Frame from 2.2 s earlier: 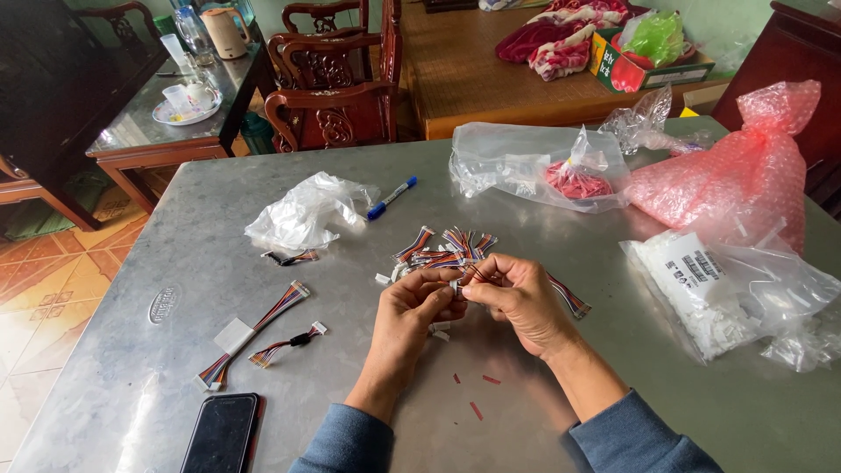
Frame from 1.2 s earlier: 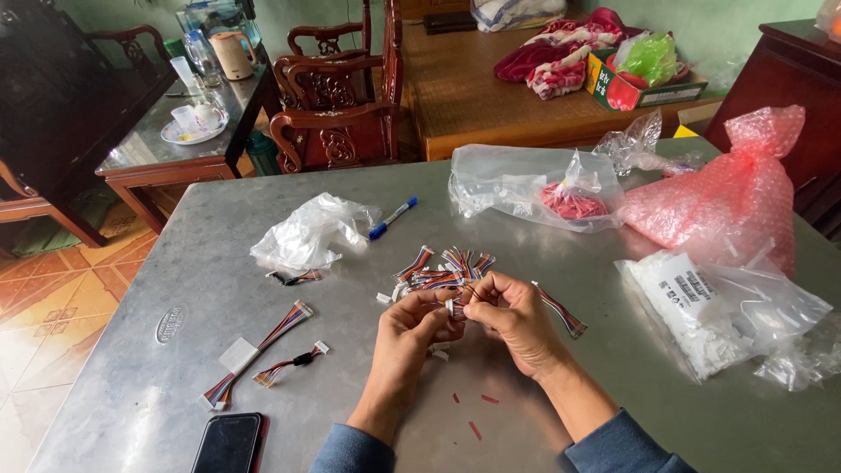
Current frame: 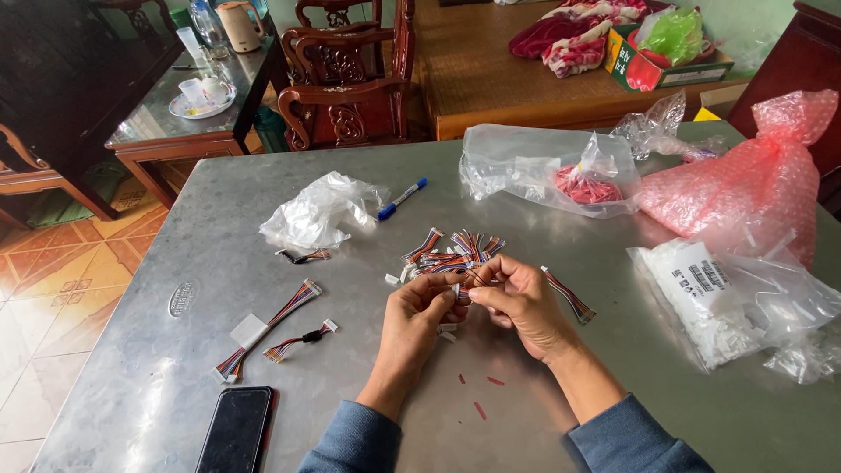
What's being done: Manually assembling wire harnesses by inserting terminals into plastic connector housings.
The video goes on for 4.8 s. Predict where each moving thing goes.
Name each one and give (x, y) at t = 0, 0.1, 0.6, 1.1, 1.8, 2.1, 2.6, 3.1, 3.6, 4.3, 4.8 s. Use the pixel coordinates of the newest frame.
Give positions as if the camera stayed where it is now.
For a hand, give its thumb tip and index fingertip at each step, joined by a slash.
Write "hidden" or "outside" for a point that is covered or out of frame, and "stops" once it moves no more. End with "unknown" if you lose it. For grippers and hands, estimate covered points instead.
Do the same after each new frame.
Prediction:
multicolored wire harness: (474, 280) (473, 279) (474, 281) (476, 280) (473, 285) (474, 285) (473, 285) (472, 285) (472, 287) (471, 284) (550, 268)
left hand: (451, 295)/(460, 276) (451, 293)/(460, 277) (457, 287)/(462, 281) (455, 290)/(462, 276) (454, 291)/(463, 276) (456, 292)/(463, 277) (455, 293)/(465, 279) (454, 293)/(465, 278) (453, 293)/(464, 279) (452, 292)/(452, 268) (427, 297)/(417, 319)
right hand: (468, 293)/(477, 289) (469, 291)/(479, 290) (467, 295)/(478, 295) (471, 295)/(480, 294) (471, 287)/(478, 284) (471, 298)/(480, 297) (471, 300)/(480, 299) (473, 299)/(480, 298) (470, 300)/(478, 299) (480, 288)/(489, 281) (530, 265)/(533, 268)

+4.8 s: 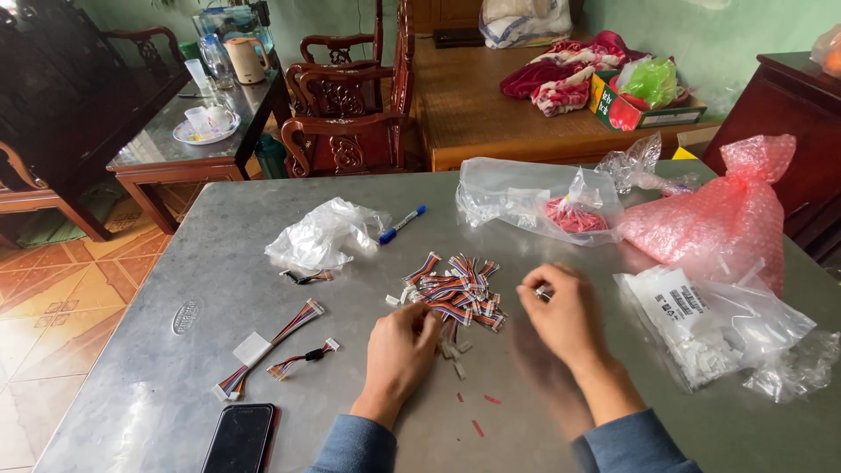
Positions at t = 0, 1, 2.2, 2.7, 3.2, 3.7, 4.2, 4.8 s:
multicolored wire harness: (544, 292) (566, 310) stops
multicolored wire harness: hidden (457, 294) (461, 300) (492, 304) (493, 293) (494, 298) (487, 300) (476, 300)
small white connector housing: hidden hidden hidden (454, 344) (436, 308) (443, 300) (451, 305) (448, 305)
left hand: (428, 318)/(418, 340) (453, 317)/(457, 319) (455, 314)/(459, 321) (471, 346)/(467, 343) (452, 307)/(453, 307) (442, 301)/(447, 298) (450, 304)/(455, 291) (445, 308)/(453, 297)
right hand: (525, 289)/(527, 292) (460, 307)/(460, 311) (468, 307)/(464, 301) (475, 295)/(476, 293) (472, 305)/(482, 306) (468, 310)/(477, 314) (463, 319)/(469, 317) (462, 307)/(463, 313)

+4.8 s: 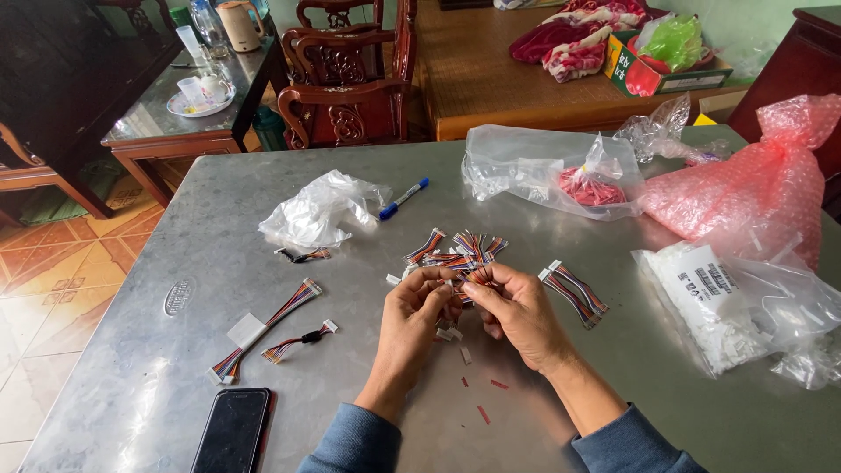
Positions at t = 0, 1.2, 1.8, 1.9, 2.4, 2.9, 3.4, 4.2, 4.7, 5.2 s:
right hand: (466, 286)/(466, 292) (468, 296)/(475, 293) (471, 297)/(475, 299) (469, 298)/(473, 299) (475, 293)/(485, 295) (473, 296)/(485, 299) (473, 301)/(472, 298) (473, 296)/(484, 299) (461, 300)/(467, 294) (473, 298)/(481, 297)

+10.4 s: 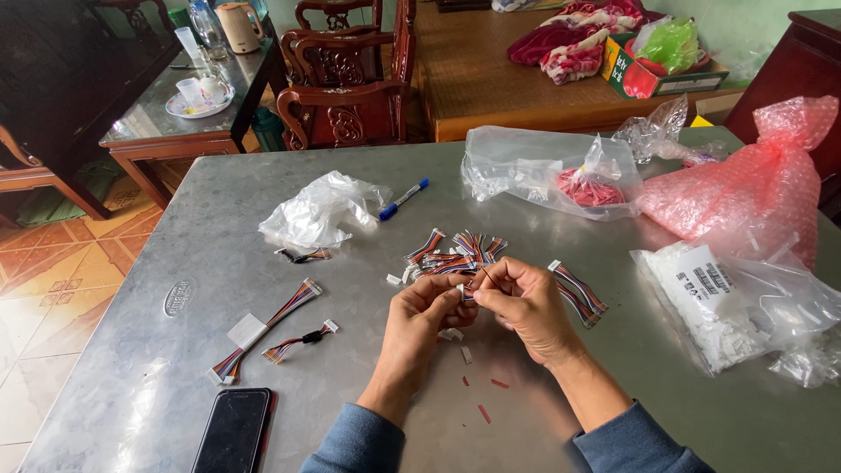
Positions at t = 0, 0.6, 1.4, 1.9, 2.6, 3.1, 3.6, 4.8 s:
multicolored wire harness: (480, 281) (478, 282) (476, 287) (475, 288) (553, 277) (576, 291) stops
small white connector housing: (461, 290) (463, 291) (461, 292) (462, 293) (542, 274) (546, 271) (546, 271) hidden
multicolored wire harness: hidden hidden hidden hidden hidden (455, 298) (456, 293) (478, 280)
left hand: (458, 291)/(467, 281) (460, 292)/(468, 278) (458, 291)/(467, 284) (458, 292)/(470, 286) (452, 287)/(421, 327) (410, 264)/(415, 306) (409, 262)/(419, 303) (473, 309)/(470, 316)
right hand: (473, 295)/(482, 294) (473, 296)/(480, 295) (476, 297)/(487, 304) (472, 299)/(483, 305) (557, 268)/(564, 276) (471, 303)/(464, 276) (472, 295)/(473, 292) (477, 273)/(473, 281)

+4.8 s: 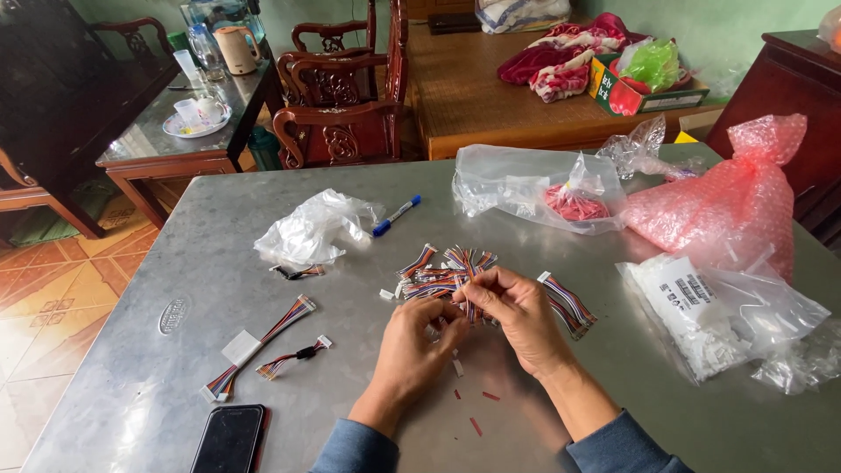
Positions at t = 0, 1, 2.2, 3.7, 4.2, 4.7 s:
multicolored wire harness: (467, 294) (485, 280) (473, 297) (479, 289) stops
small white connector housing: (435, 328) (443, 300) (442, 297) (450, 299) stops
left hand: (463, 323)/(460, 329) (446, 301)/(451, 294) (438, 299)/(447, 289) (444, 306)/(452, 289) stops
right hand: (466, 288)/(462, 295) (471, 295)/(474, 293) (458, 309)/(461, 313) (467, 309)/(477, 311) (462, 309)/(473, 312) (468, 306)/(481, 308)

